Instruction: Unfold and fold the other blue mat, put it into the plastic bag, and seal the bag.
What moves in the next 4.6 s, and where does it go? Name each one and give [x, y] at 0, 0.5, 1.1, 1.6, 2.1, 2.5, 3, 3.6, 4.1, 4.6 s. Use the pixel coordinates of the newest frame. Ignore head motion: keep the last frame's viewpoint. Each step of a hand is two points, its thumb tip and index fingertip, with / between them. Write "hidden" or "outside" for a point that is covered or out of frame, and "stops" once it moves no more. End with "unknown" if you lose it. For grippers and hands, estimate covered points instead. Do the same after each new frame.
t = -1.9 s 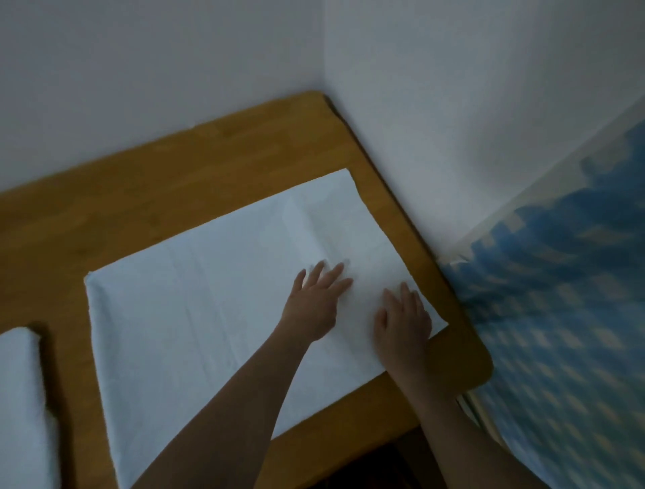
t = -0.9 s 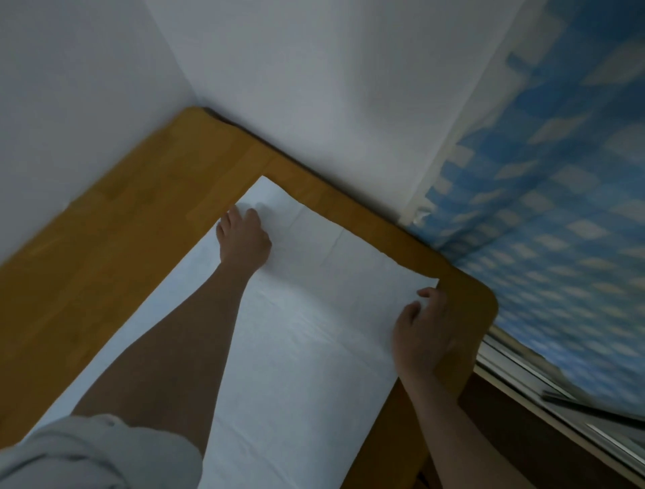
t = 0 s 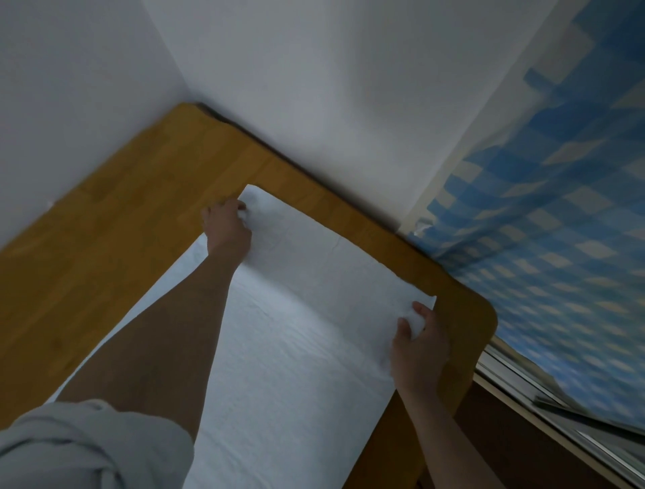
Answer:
pale blue fabric mat: [244, 375] [237, 385] [237, 387] [238, 383] [222, 397] [221, 400] [219, 404] [216, 410] stops
left hand: [240, 219]/[239, 202] [214, 218]/[217, 210] [223, 207]/[224, 213] [231, 219]/[212, 212] [299, 285]/[278, 294] [331, 307]/[316, 320] [332, 313]/[324, 326] [329, 312]/[321, 323] [327, 311]/[316, 325] [329, 309]/[320, 321]
right hand: [403, 317]/[415, 301] [412, 319]/[411, 320] [414, 324]/[402, 329] [407, 320]/[419, 324] [410, 316]/[413, 321] [410, 329]/[410, 329] [396, 331]/[381, 332] [368, 327]/[351, 335] [403, 319]/[364, 343] [418, 322]/[376, 349]

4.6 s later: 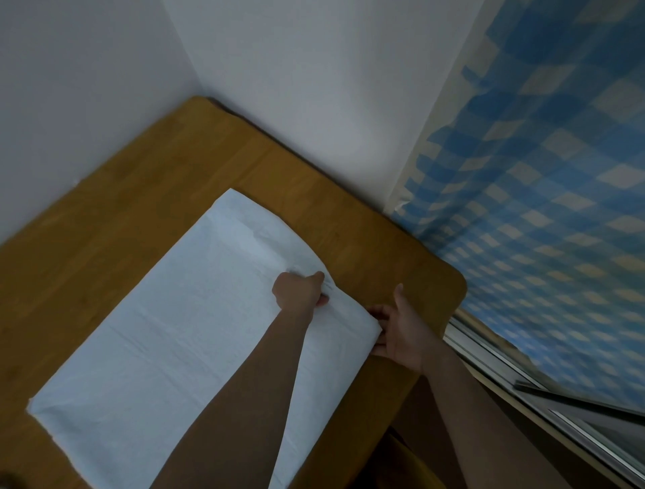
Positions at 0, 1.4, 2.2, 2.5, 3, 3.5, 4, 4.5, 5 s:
pale blue fabric mat: [220, 348] [214, 339] [212, 334] [211, 334] [213, 333] [209, 331] [209, 332] [211, 329] [215, 326]
left hand: [321, 273]/[313, 282] [319, 270]/[313, 279] [293, 257]/[292, 269] [289, 255]/[287, 266] [291, 257]/[291, 271] [290, 258]/[286, 266] [263, 233]/[250, 246] [269, 236]/[262, 243] [217, 230]/[206, 221]
right hand: [396, 284]/[360, 309] [360, 243]/[327, 280] [328, 222]/[308, 258] [306, 224]/[291, 267] [307, 206]/[293, 238] [282, 200]/[263, 240] [280, 187]/[263, 216] [261, 181]/[240, 217] [256, 204]/[238, 199]

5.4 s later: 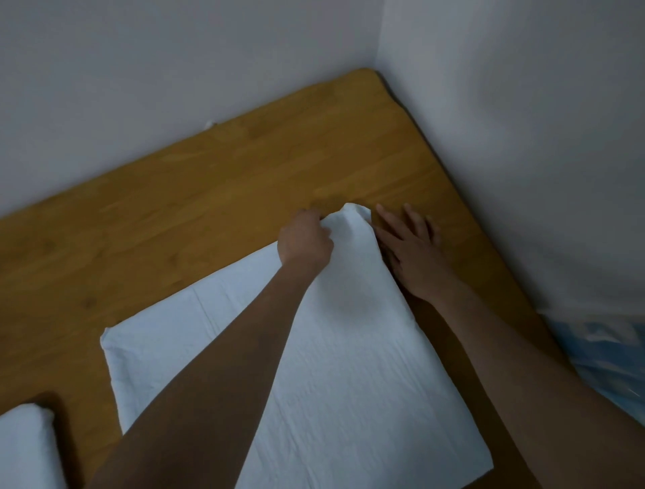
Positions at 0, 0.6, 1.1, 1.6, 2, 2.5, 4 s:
pale blue fabric mat: [290, 358] [295, 359] [295, 361] [296, 365] [291, 375] [289, 392] [291, 406]
left hand: [321, 226]/[320, 220] [328, 222]/[329, 214] [330, 222]/[332, 213] [338, 234]/[333, 222] [298, 317]/[281, 293] [309, 331]/[279, 299] [270, 471]/[237, 433]
right hand: [382, 248]/[367, 220] [372, 222]/[354, 225] [356, 230]/[357, 234] [357, 235]/[350, 217] [379, 279]/[390, 262] [404, 312]/[410, 303] [355, 434]/[345, 387]

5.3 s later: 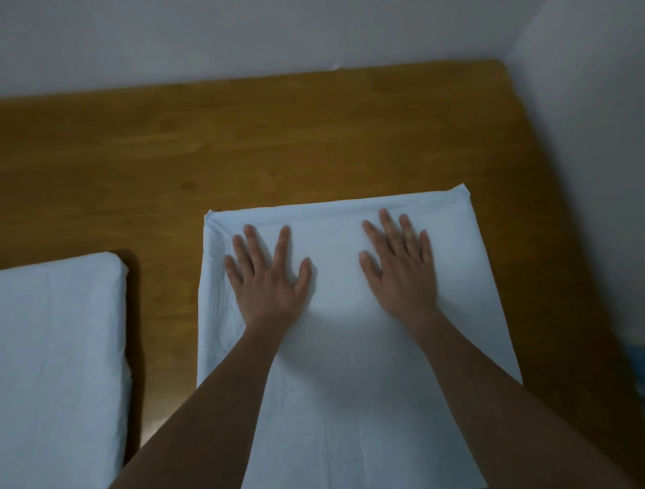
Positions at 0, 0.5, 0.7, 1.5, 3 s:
left hand: [305, 260]/[282, 228] [287, 255]/[259, 225] [289, 261]/[262, 233] [288, 346]/[270, 311] [291, 416]/[262, 380]
right hand: [366, 255]/[371, 224] [402, 244]/[424, 213] [400, 255]/[416, 220] [416, 338]/[424, 300] [436, 412]/[438, 363]

